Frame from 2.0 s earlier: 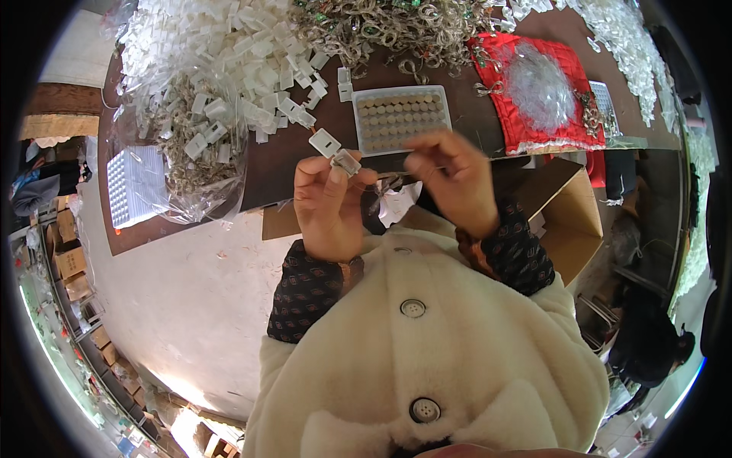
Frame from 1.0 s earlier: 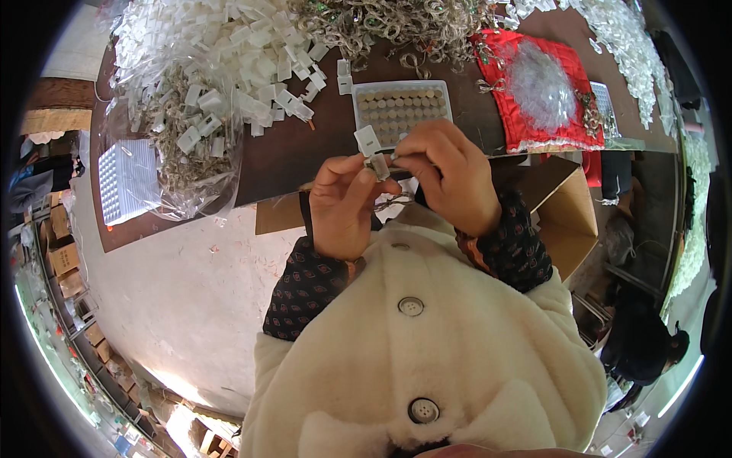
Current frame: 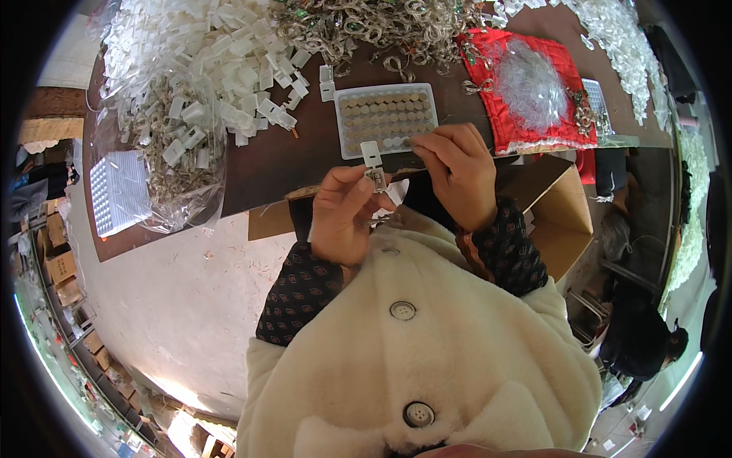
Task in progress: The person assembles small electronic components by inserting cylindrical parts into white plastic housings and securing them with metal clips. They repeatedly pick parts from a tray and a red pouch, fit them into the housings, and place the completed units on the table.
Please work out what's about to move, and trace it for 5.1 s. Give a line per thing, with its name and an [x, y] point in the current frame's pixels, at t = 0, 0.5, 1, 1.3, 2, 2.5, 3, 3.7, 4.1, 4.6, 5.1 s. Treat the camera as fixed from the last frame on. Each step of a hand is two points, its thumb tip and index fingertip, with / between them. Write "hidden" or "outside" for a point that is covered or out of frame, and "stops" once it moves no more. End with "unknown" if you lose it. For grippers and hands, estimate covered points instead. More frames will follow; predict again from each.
white hinged plastic battery housing: [374, 168] [369, 165] [361, 171] [373, 181] [357, 183] [376, 184] [389, 193] [334, 179] [306, 190] [317, 192] [315, 192]
white hinged plastic battery housing: [327, 82] [327, 82] [327, 82] [327, 82] [327, 82] [327, 82] [327, 82] [327, 82] [314, 73] hidden hidden
coiled LED wire with small circuit board: [383, 218] [377, 217] [374, 226] [368, 229] [360, 229] [381, 229] [385, 232] [350, 211] hidden hidden hidden
left hand: [363, 183]/[364, 170] [356, 184]/[358, 172] [345, 187]/[349, 175] [353, 190]/[360, 183] [332, 182]/[356, 171] [357, 184]/[367, 181] [370, 194]/[374, 178] [316, 185]/[323, 165] [299, 186]/[309, 170] [301, 178]/[314, 166] [299, 174]/[315, 169]
right hand: [423, 153]/[418, 140] [390, 176]/[390, 166] [382, 185]/[374, 166] [378, 179]/[373, 163] [393, 209]/[385, 185] [517, 126]/[517, 117] [406, 187]/[405, 183] [357, 145]/[353, 130] [327, 91]/[330, 71] [321, 80]/[328, 74] [327, 86]/[332, 79]

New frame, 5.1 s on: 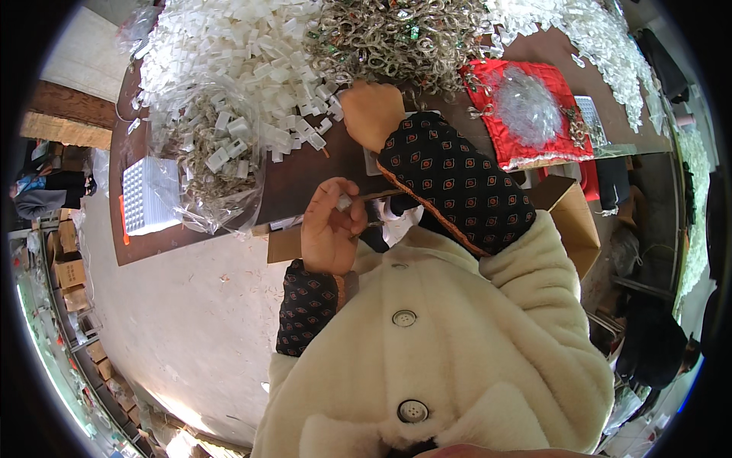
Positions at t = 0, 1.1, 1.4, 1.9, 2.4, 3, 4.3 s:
white hinged plastic battery housing: [343, 203] [374, 205] [382, 206] [361, 204] [353, 213] [353, 213] hidden
white hinged plastic battery housing: hidden [404, 197] [398, 194] [382, 183] [379, 192] [371, 182] [345, 180]
coiled LED wire with small circuit board: [480, 112] [471, 100] [487, 111] [416, 203] [417, 217] [409, 215] [373, 215]
left hand: [330, 187]/[343, 183] [392, 200]/[404, 190] [393, 204]/[398, 188] [384, 200]/[382, 180] [387, 210]/[372, 193] [377, 201]/[361, 193] [338, 192]/[342, 188]
right hand: [351, 114]/[355, 109] [472, 98]/[480, 91] [483, 106]/[487, 92] [423, 185]/[418, 170] [410, 205]/[409, 195] [401, 206]/[403, 194] [419, 164]/[414, 153]

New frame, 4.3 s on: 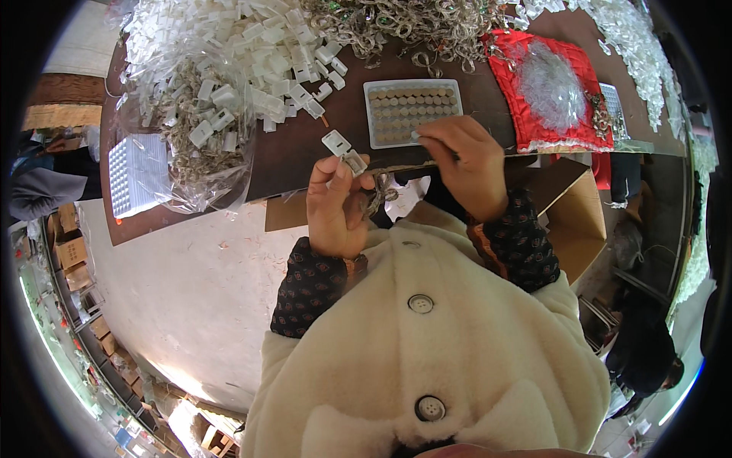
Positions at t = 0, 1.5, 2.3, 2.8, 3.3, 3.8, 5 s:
white hinged plastic battery housing: [345, 153] [368, 157] [367, 158] [391, 175] [375, 176] [390, 171] [396, 127]
coiled LED wire with small circuit board: [376, 195] [381, 202] [372, 214] [392, 215] [382, 218] [391, 213] hidden
left hand: [337, 167]/[342, 162] [356, 171]/[360, 162] [355, 172]/[361, 162] [367, 177]/[378, 164] [345, 174]/[377, 159] [368, 168]/[380, 156] [392, 147]/[390, 131]
right hand: [431, 139]/[427, 127] [407, 149]/[392, 134] [391, 181]/[383, 166] [399, 179]/[393, 160] [399, 186]/[394, 176] [406, 185]/[401, 166] [417, 149]/[411, 136]

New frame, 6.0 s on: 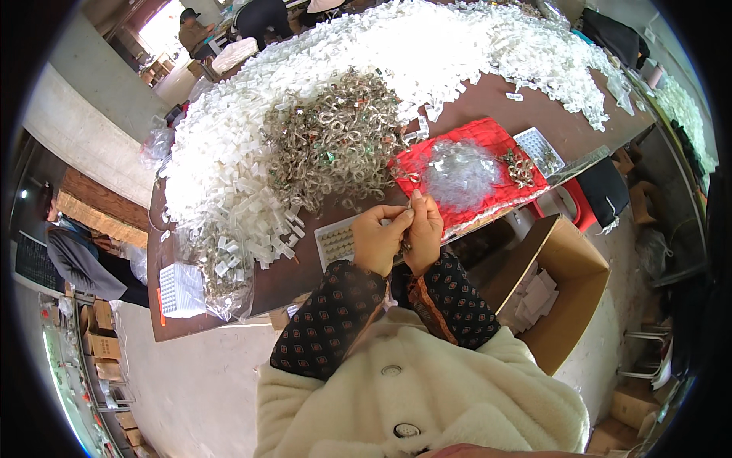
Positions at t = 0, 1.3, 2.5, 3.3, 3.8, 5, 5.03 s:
white hinged plastic battery housing: [409, 207] [415, 195] [420, 194] [393, 200] [324, 262] [344, 277] [348, 277]
coiled LED wire with small circuit board: hidden hidden hidden [395, 234] [347, 291] [356, 303] [357, 304]
left hand: [410, 211]/[408, 212] [412, 202]/[406, 204] [416, 203]/[409, 206] [386, 200]/[390, 203] [311, 266]/[328, 262] [347, 294]/[337, 284] [350, 294]/[341, 284]
right hand: [417, 194]/[414, 211] [426, 194]/[410, 188] [420, 203]/[428, 187] [414, 194]/[405, 201] [401, 218]/[387, 211] [349, 290]/[348, 286] [352, 289]/[351, 286]

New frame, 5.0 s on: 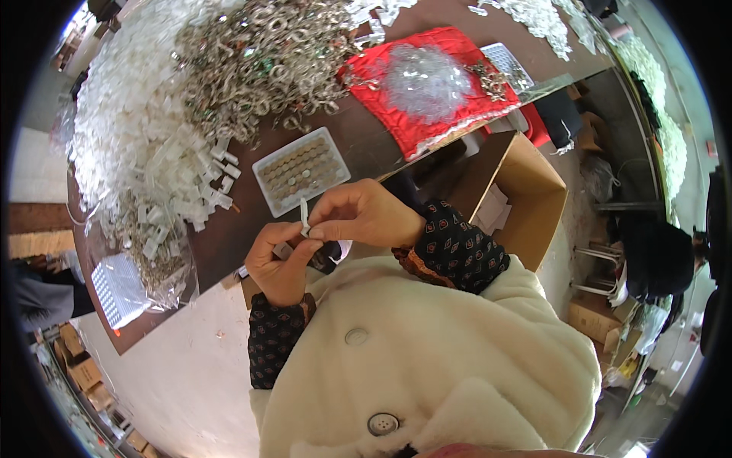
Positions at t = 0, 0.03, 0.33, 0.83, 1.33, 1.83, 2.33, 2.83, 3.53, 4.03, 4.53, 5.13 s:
white hinged plastic battery housing: [304, 220] [309, 219] [303, 211] [295, 217] [296, 218] [298, 221] [298, 221] [297, 222] [303, 229] [294, 232] [288, 235] [284, 235]
coiled LED wire with small circuit board: [326, 251] [328, 251] [341, 208] [504, 101] [481, 81] hidden hidden hidden hidden hidden hidden hidden
coiled LED wire with small circuit board: hidden hidden hidden hidden hidden hidden hidden hidden hidden hidden [314, 101] [330, 97]
left hand: [310, 240]/[297, 231] [314, 239]/[301, 229] [308, 226]/[295, 218] [294, 230]/[286, 224] [295, 231]/[288, 223] [294, 231]/[291, 225] [295, 232]/[291, 228] [295, 233]/[291, 227] [296, 239]/[297, 231] [285, 244]/[292, 233] [276, 247]/[284, 237] [274, 247]/[281, 235]
right hand: [316, 236]/[312, 231] [320, 235]/[316, 230] [363, 196]/[357, 191] [514, 101]/[516, 99] [480, 61]/[480, 59] [477, 74]/[487, 66] [475, 65]/[490, 67] [471, 65]/[482, 65] [439, 106]/[436, 96] [334, 123]/[331, 116] [304, 107]/[317, 93] [336, 88]/[330, 77]

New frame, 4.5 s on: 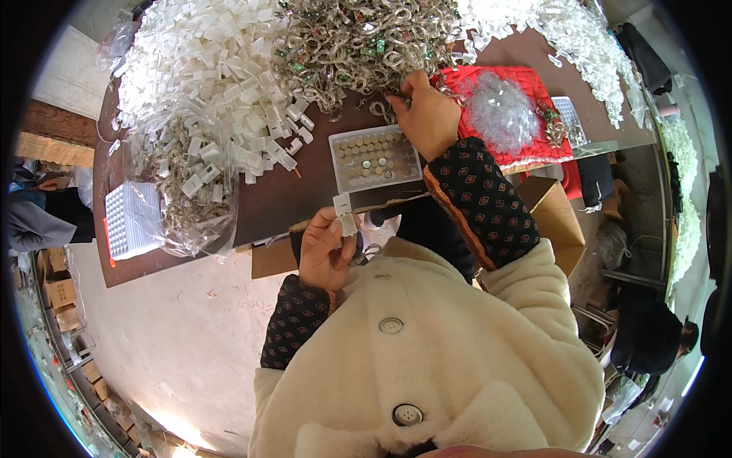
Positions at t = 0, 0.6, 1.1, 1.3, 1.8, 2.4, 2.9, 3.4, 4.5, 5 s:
white hinged plastic battery housing: [345, 215] [343, 213] [353, 215] [354, 216] [360, 197] [343, 202] stops
coiled LED wire with small circuit board: [403, 96] [423, 98] [463, 146] [453, 144] [417, 217] [397, 217] [399, 217] [398, 217] [356, 240] [357, 238]
left hand: [331, 223]/[340, 216] [330, 223]/[339, 213] [341, 224]/[349, 213] [342, 225]/[350, 213] [354, 218]/[348, 194] [353, 224]/[337, 204] [345, 219]/[327, 205] [344, 221]/[329, 210] [331, 214]/[337, 206] [332, 210]/[341, 201]
right hand: [391, 98]/[408, 90] [432, 92]/[428, 80] [470, 147]/[466, 127] [449, 146]/[450, 127] [413, 195]/[410, 171] [374, 221]/[362, 204] [369, 217]/[364, 195] [371, 215]/[373, 203] [397, 177]/[393, 169] [389, 176]/[386, 163]

